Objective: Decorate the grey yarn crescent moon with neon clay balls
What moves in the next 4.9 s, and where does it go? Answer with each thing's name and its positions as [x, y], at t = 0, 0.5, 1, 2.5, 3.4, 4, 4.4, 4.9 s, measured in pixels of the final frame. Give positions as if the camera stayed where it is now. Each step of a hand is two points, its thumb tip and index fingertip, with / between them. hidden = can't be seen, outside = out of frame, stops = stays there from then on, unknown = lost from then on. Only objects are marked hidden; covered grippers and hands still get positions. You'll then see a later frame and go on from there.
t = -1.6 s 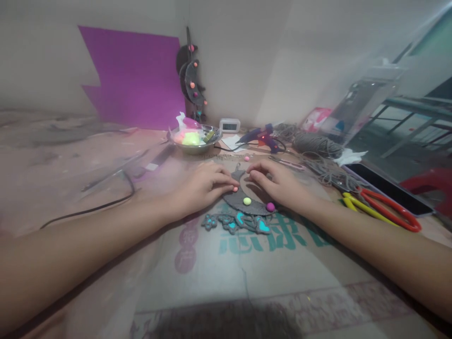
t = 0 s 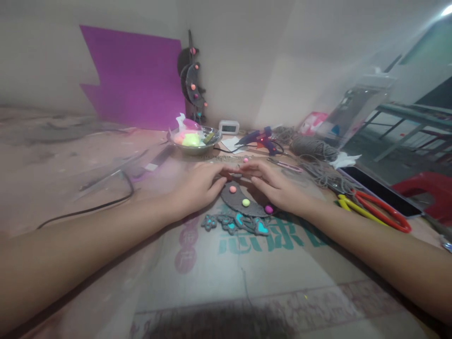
grey yarn crescent moon with hanging charms: [236, 198] [236, 198] [236, 198] [236, 198] [239, 200] [235, 194] [238, 196] [242, 189]
neon peach clay ball: [232, 189] [232, 189] [232, 189] [232, 189] [236, 192] [232, 185] [236, 187] [241, 178]
left hand: [226, 178]/[235, 173] [227, 179]/[245, 169] [227, 175]/[231, 175] [233, 174]/[236, 170] [230, 165]/[232, 168] [228, 173]/[231, 159] [233, 174]/[236, 160] [242, 179]/[239, 188]
right hand: [251, 178]/[241, 171] [264, 165]/[258, 153] [260, 167]/[254, 162] [253, 169]/[247, 169] [264, 226]/[256, 207] [251, 175]/[245, 188] [241, 189]/[244, 196] [246, 180]/[250, 188]

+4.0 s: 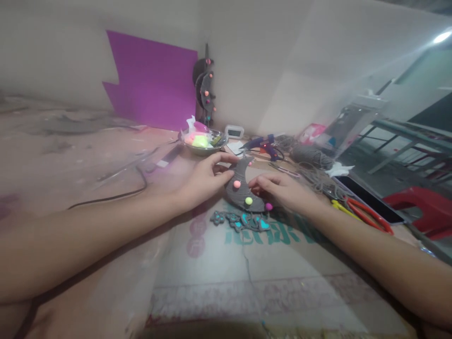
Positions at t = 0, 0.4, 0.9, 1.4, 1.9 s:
neon peach clay ball: [237, 185] [241, 186] [246, 178] [244, 181] [243, 181]
left hand: [236, 173]/[238, 161] [240, 174]/[242, 162] [248, 179]/[244, 187] [246, 180]/[241, 188] [244, 173]/[242, 171]
right hand: [256, 176]/[248, 188] [246, 188]/[248, 194] [251, 180]/[254, 188] stops

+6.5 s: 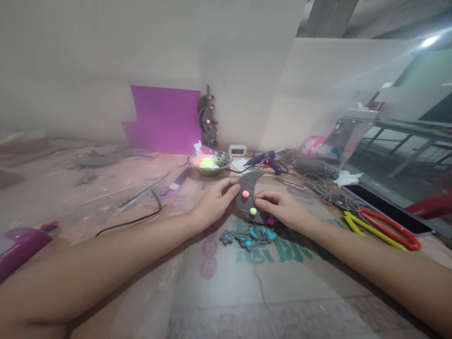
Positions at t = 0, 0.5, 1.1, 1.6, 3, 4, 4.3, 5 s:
grey yarn crescent moon with hanging charms: [246, 202] [248, 201] [248, 201] [249, 207] [251, 208] stops
neon peach clay ball: [245, 194] [245, 193] [246, 194] [247, 199] [248, 200] stops
left hand: [242, 186]/[243, 186] [246, 198]/[248, 193] [238, 185]/[242, 179] [244, 191]/[242, 201] [246, 193]/[243, 201] [248, 197]/[246, 204] stops
right hand: [252, 201]/[253, 208] [252, 201]/[253, 208] [254, 200]/[254, 206] [259, 203]/[250, 199] [257, 193]/[262, 204] [253, 196]/[259, 206] [255, 200]/[256, 204] [253, 201]/[257, 207]

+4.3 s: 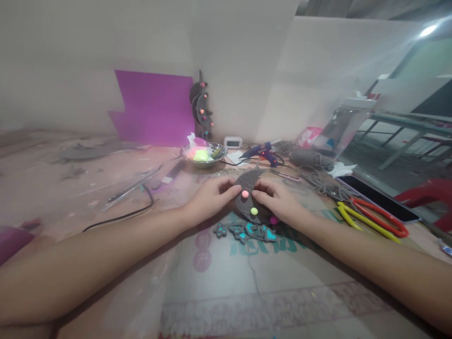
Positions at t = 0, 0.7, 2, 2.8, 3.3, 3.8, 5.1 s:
grey yarn crescent moon with hanging charms: [247, 202] [247, 202] [244, 196] [241, 192] [242, 196] [242, 197] [240, 181]
neon peach clay ball: [245, 194] [245, 194] [241, 188] [238, 184] [240, 188] [240, 188] [238, 179]
small metal thread snips: [288, 177] [288, 177] [285, 174] [263, 179] [259, 184] [258, 185] [261, 179]
left hand: [243, 187]/[240, 195] [243, 188]/[239, 196] [237, 182]/[236, 189] [236, 178]/[235, 182] [240, 180]/[235, 185] [241, 181]/[237, 186] [237, 177]/[228, 177]
right hand: [250, 192]/[251, 196] [248, 193]/[252, 199] [284, 172]/[280, 172] [272, 177]/[260, 168] [264, 191]/[255, 175] [266, 191]/[254, 180] [270, 184]/[256, 173]

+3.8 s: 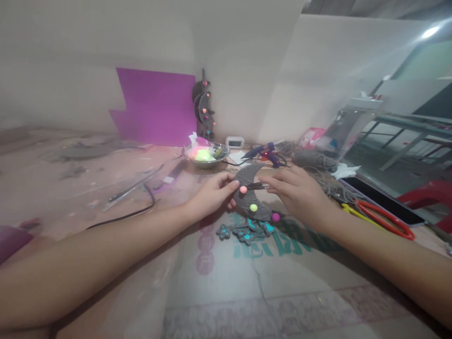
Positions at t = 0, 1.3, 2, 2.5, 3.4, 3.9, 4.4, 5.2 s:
grey yarn crescent moon with hanging charms: [246, 198] [244, 182] [245, 183] [245, 183] stops
neon peach clay ball: [243, 189] [241, 180] [245, 184] stops
left hand: [245, 182]/[240, 186] [240, 178]/[232, 178] [241, 183]/[235, 180] stops

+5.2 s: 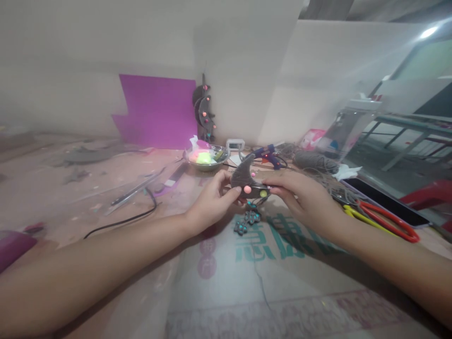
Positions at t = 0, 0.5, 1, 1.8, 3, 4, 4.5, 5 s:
grey yarn crescent moon with hanging charms: [248, 188] [248, 188] [249, 189] [248, 188] [249, 189] [245, 195] [250, 222] [249, 219]
neon peach clay ball: [247, 189] [247, 189] [248, 190] [247, 188] [249, 190] [242, 186] [248, 210] [246, 208]
small metal thread snips: [265, 186] [265, 186] [268, 187] [268, 184] [266, 188] [293, 161] [281, 179] [282, 179]
left hand: [244, 186]/[237, 185] [245, 186]/[236, 186] [245, 187]/[237, 185] [244, 186]/[235, 185] [247, 188]/[237, 187] [239, 181]/[235, 183] [241, 201]/[237, 206] [234, 195]/[237, 196]
right hand: [272, 191]/[259, 181] [272, 190]/[258, 179] [275, 189]/[258, 181] [274, 188]/[263, 177] [271, 190]/[263, 184] [297, 155]/[287, 162] [285, 178]/[280, 170] [289, 172]/[290, 169]

